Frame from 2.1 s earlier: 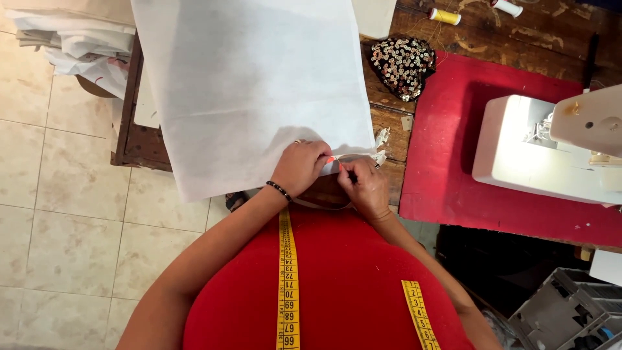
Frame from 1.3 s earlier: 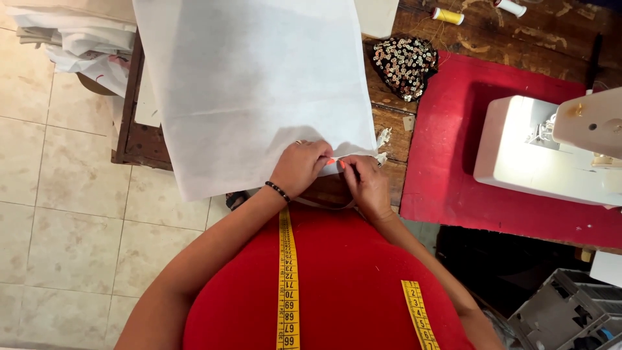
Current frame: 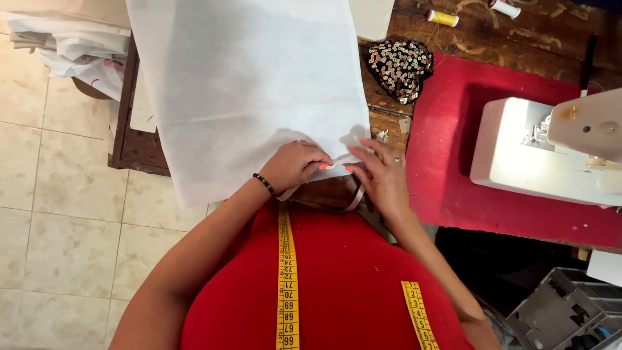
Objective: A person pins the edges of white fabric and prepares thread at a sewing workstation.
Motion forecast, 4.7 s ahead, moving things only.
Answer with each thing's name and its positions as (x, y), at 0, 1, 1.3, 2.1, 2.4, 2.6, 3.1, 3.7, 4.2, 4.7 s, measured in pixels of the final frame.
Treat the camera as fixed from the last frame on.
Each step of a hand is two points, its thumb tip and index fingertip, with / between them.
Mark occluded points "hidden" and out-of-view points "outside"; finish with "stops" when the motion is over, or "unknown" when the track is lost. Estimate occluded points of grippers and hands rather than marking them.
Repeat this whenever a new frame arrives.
white fabric panel: (255, 92) (262, 94) (264, 92) (277, 82) stops
cream zipper tape: (342, 161) (322, 164) (312, 155) (310, 156) (308, 155) (307, 155) (306, 156) stops
left hand: (323, 164)/(332, 164) (274, 186)/(279, 178) (252, 176)/(258, 171) (297, 176)/(287, 169) (282, 167)/(278, 168) (282, 163)/(276, 165) (278, 163)/(280, 162) stops
right hand: (350, 167)/(351, 149) (363, 156)/(360, 153) (366, 144)/(365, 143) (332, 149)/(329, 144) (329, 152)/(329, 147) (329, 150)/(330, 147) (322, 158)/(322, 145) (318, 154)/(320, 150) stops

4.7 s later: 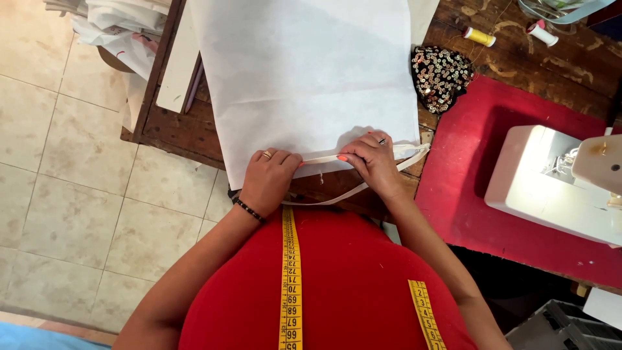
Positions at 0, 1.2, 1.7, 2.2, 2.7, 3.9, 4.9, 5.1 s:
white fabric panel: (310, 78) (305, 66) stops
black sequined pincushion: (441, 77) (441, 77) (439, 74) (438, 78) (439, 78) (445, 68) stops
right hand: (340, 156)/(343, 153) (463, 89)/(462, 83) (451, 77)/(455, 70) (458, 74)/(460, 72) (459, 73)/(462, 73) (480, 72)/(477, 72) (445, 78)/(453, 72) (452, 73)/(457, 68)

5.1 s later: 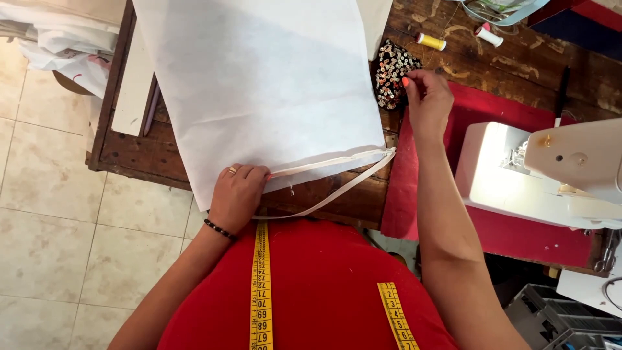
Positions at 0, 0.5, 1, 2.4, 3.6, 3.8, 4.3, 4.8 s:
white fabric panel: (264, 84) (263, 83) (263, 83) (261, 79) (261, 76) (257, 67) stops
black sequined pincushion: (396, 73) (411, 66) (410, 75) (402, 79) (399, 71) (401, 72) (393, 70) (394, 69)
right hand: (407, 79)/(410, 75) (433, 72)/(431, 74) (434, 76)/(427, 78) (430, 93)/(440, 84) (428, 83)/(435, 64) (432, 90)/(445, 68) (407, 64)/(409, 54) (399, 66)/(399, 63)

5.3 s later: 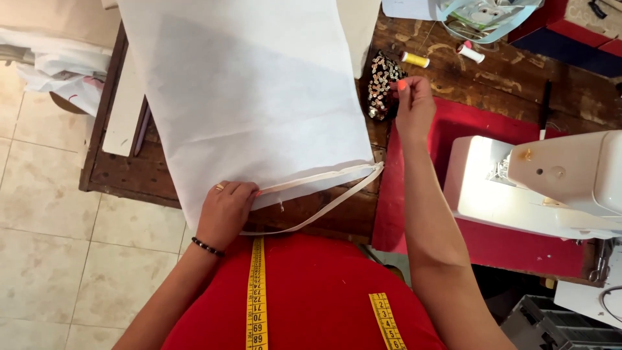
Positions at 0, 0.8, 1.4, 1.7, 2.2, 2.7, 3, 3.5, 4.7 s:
white fabric panel: (248, 95) (258, 113) (254, 108) (252, 104) (241, 83) (241, 81) (241, 80) (242, 81) (249, 116)
cream zipper tape: (290, 184) (275, 189) (272, 189) (278, 187) (288, 186) (288, 186) (287, 186) (286, 187) (266, 194)
right hand: (404, 82)/(401, 84) (296, 180)/(297, 182) (296, 182)/(296, 182) (306, 191)/(309, 192) (401, 167)/(408, 177) (398, 90)/(403, 87) (398, 89)/(401, 84) (378, 78)/(386, 67) (265, 202)/(269, 196)

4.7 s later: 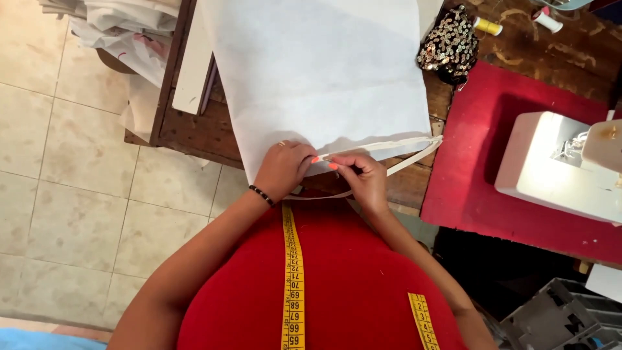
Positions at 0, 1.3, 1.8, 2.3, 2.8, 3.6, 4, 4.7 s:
white fabric panel: (319, 76) (320, 73) (318, 75) (316, 80) (315, 76) (311, 81) (304, 80) (303, 77)
cream zipper tape: (328, 157) (322, 161) (326, 154) (323, 157) (320, 159) (343, 174) (341, 174) (329, 177)
left hand: (316, 157)/(314, 156) (314, 158)/(320, 160) (314, 158)/(318, 160) (279, 195)/(267, 198) (278, 199)/(276, 195) (257, 191)/(248, 184) (245, 181)/(242, 179) (243, 182)/(242, 176)
right hand: (329, 164)/(333, 158) (332, 161)/(329, 160) (328, 163)/(332, 146) (333, 155)/(333, 151) (334, 154)/(333, 152) (276, 183)/(272, 171) (274, 172)/(273, 169) (256, 179)/(253, 171)

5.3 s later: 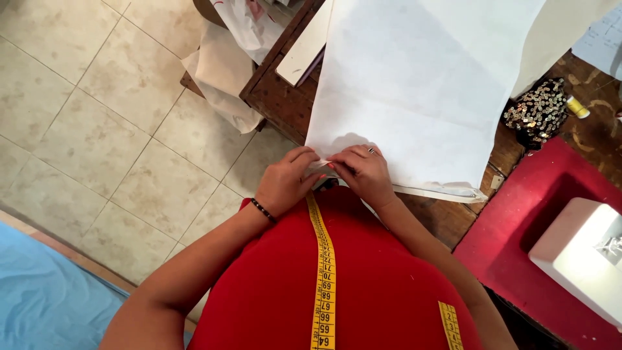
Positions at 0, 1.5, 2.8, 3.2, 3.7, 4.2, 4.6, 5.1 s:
white fabric panel: (418, 89) (420, 91) (410, 99) (442, 102) (454, 97) (450, 77) (449, 78) (447, 81)
black sequined pincushion: (537, 112) (537, 112) (537, 112) (537, 112) (537, 112) (537, 112) (540, 110) (554, 107)
cream zipper tape: (400, 190) (399, 188) (393, 184) (413, 180) (415, 182) stops
left hand: (319, 175)/(318, 160) (307, 166)/(311, 158) (308, 166)/(310, 161) (337, 162)/(340, 157) stops
right hand: (329, 162)/(331, 160) (320, 161)/(322, 158) (481, 184)/(490, 182) (504, 189)/(517, 190) (463, 173)/(466, 164) (580, 118)/(584, 110) (580, 106)/(575, 107) (620, 116)/(621, 116)

